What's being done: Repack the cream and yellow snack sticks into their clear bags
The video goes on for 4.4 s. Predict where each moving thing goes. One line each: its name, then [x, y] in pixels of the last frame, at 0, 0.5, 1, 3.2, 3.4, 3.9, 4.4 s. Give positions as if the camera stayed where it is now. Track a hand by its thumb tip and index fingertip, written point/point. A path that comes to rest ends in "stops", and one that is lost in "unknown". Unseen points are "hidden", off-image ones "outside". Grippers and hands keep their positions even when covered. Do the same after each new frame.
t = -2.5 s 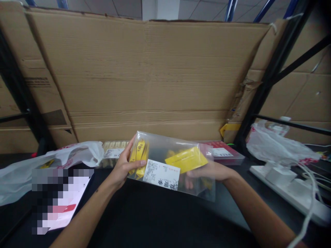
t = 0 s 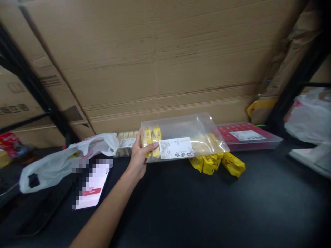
clear plastic bag with white label: [182, 138] [186, 139] [167, 133] [162, 132] [160, 132] [162, 132] [167, 133]
yellow snack stick: [157, 138] [159, 138] [149, 134] [146, 133] [145, 133] [145, 133] [148, 133]
yellow snack stick: hidden hidden hidden [184, 164] [180, 158] [184, 177] [222, 112]
left hand: [160, 143]/[144, 126] [160, 145]/[145, 126] [153, 139]/[134, 124] [149, 138]/[130, 123] [148, 138]/[127, 123] [147, 139]/[129, 123] [148, 140]/[135, 124]

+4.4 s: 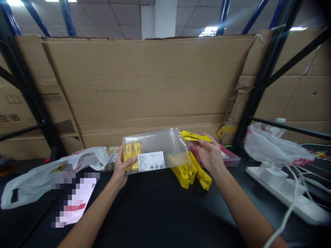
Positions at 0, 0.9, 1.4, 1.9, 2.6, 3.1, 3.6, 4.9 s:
clear plastic bag with white label: [154, 151] [156, 152] [163, 159] [176, 174] [143, 146] [141, 146] [146, 149] [157, 152]
yellow snack stick: [195, 137] [182, 154] [177, 164] [156, 166] hidden hidden hidden hidden
yellow snack stick: hidden hidden hidden hidden [178, 172] [169, 170] [193, 140] [198, 135]
left hand: [137, 157]/[127, 141] [137, 159]/[129, 143] [143, 163]/[132, 144] [152, 174]/[143, 148] [131, 156]/[124, 148] [129, 155]/[121, 148] [133, 157]/[125, 150] [142, 158]/[142, 154]
right hand: [200, 140]/[205, 134] [188, 159]/[185, 140] [182, 160]/[183, 162] [178, 185]/[161, 171] [183, 150]/[182, 154] [175, 166]/[174, 169] [191, 146]/[193, 141] [193, 142]/[198, 136]

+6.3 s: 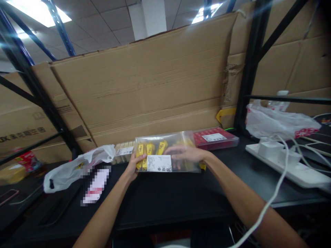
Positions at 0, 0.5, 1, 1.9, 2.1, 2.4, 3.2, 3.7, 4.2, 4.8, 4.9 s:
clear plastic bag with white label: [167, 153] [174, 162] [142, 138] [150, 143] [154, 145] [159, 149] [151, 141] [145, 139] [153, 144] [163, 152] [161, 149]
yellow snack stick: [161, 150] [161, 155] [134, 140] [143, 144] [147, 145] [150, 148] hidden hidden hidden hidden hidden
yellow snack stick: hidden hidden [180, 158] [186, 127] [171, 142] [163, 147] hidden hidden hidden hidden hidden
yellow snack stick: hidden hidden hidden hidden hidden hidden [181, 156] [174, 154] [185, 128] [159, 150] [158, 148]
left hand: [148, 156]/[145, 149] [152, 161]/[149, 150] [132, 146]/[128, 142] [137, 150]/[133, 145] [140, 152]/[136, 146] [142, 153]/[139, 145] [138, 149]/[133, 144] [133, 148]/[129, 144] [139, 151]/[135, 146] [145, 155]/[142, 149] [143, 153]/[140, 148]
right hand: [172, 159]/[165, 158] [167, 163]/[167, 159] [177, 142]/[179, 144] [189, 129]/[193, 128] [177, 138]/[180, 142] [177, 147]/[169, 144] [185, 136]/[181, 137] [176, 154]/[173, 154] [187, 131]/[194, 122] [174, 149]/[167, 150] [175, 143]/[170, 143]

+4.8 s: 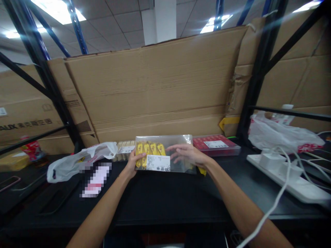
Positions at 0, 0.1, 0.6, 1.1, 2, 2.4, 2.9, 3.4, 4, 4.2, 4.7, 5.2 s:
clear plastic bag with white label: [164, 154] [163, 150] [153, 141] [158, 147] [165, 154] [158, 146] [154, 143] [155, 145] [160, 148] [162, 149] [158, 146] [152, 143]
yellow snack stick: [161, 151] [160, 148] [150, 140] [157, 145] hidden hidden hidden hidden hidden hidden hidden hidden
yellow snack stick: hidden hidden [179, 154] [187, 136] [165, 151] [158, 143] [153, 139] [156, 142] [160, 146] [162, 147] hidden hidden
yellow snack stick: hidden hidden hidden hidden hidden hidden [182, 156] [189, 134] [173, 150] [170, 149] [167, 145] [161, 140]
left hand: [147, 154]/[144, 148] [146, 152]/[143, 147] [139, 148]/[136, 143] [144, 151]/[140, 144] [148, 154]/[145, 148] [143, 150]/[140, 145] [140, 149]/[137, 144] [142, 149]/[138, 144] [145, 151]/[141, 145] [146, 152]/[143, 146] [143, 150]/[140, 144] [139, 148]/[136, 143]
right hand: [176, 151]/[169, 151] [177, 146]/[173, 145] [179, 156]/[183, 155] [187, 136]/[189, 136] [176, 151]/[171, 150] [185, 139]/[183, 139] [182, 153]/[180, 150] [191, 137]/[200, 123] [184, 137]/[180, 144] [189, 134]/[177, 143] [191, 134]/[187, 141] [190, 150]/[189, 152]

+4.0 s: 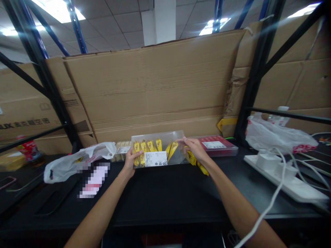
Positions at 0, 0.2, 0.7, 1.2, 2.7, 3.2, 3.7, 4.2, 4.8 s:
clear plastic bag with white label: [158, 149] [160, 150] [156, 147] [151, 143] [160, 152] [162, 154] [159, 149] [162, 149] [166, 158]
yellow snack stick: [172, 150] [169, 149] [165, 146] [160, 140] hidden hidden hidden hidden hidden
yellow snack stick: hidden hidden hidden [184, 153] [173, 153] [174, 156] [174, 150] [179, 151] hidden
left hand: [144, 152]/[140, 145] [145, 152]/[141, 146] [142, 151]/[139, 144] [138, 149]/[135, 143] [144, 153]/[141, 146] [145, 153]/[142, 146] [143, 151]/[140, 144] [144, 152]/[142, 147] [147, 155]/[147, 152]
right hand: [183, 138]/[178, 144] [188, 135]/[175, 144] [190, 134]/[186, 142] [188, 151]/[187, 153] [184, 137]/[179, 143] [188, 135]/[180, 146] [188, 135]/[177, 137] [194, 133]/[181, 131] unknown

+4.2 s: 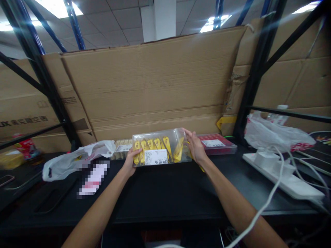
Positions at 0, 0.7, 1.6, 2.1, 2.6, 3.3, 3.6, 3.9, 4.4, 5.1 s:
clear plastic bag with white label: [161, 147] [166, 156] [164, 148] [165, 151] [155, 144] [156, 145] [157, 146] [159, 147] stops
yellow snack stick: [179, 149] hidden [178, 151] [175, 152] [166, 141] [167, 144] hidden hidden hidden hidden
yellow snack stick: hidden hidden hidden hidden [188, 151] [189, 134] [181, 140] [176, 143] [179, 144] [175, 143]
left hand: [143, 150]/[142, 145] [147, 153]/[147, 150] [144, 151]/[145, 147] [146, 152]/[144, 146] [140, 148]/[139, 144] [141, 149]/[138, 143] [142, 149]/[139, 143] [143, 150]/[140, 143] stops

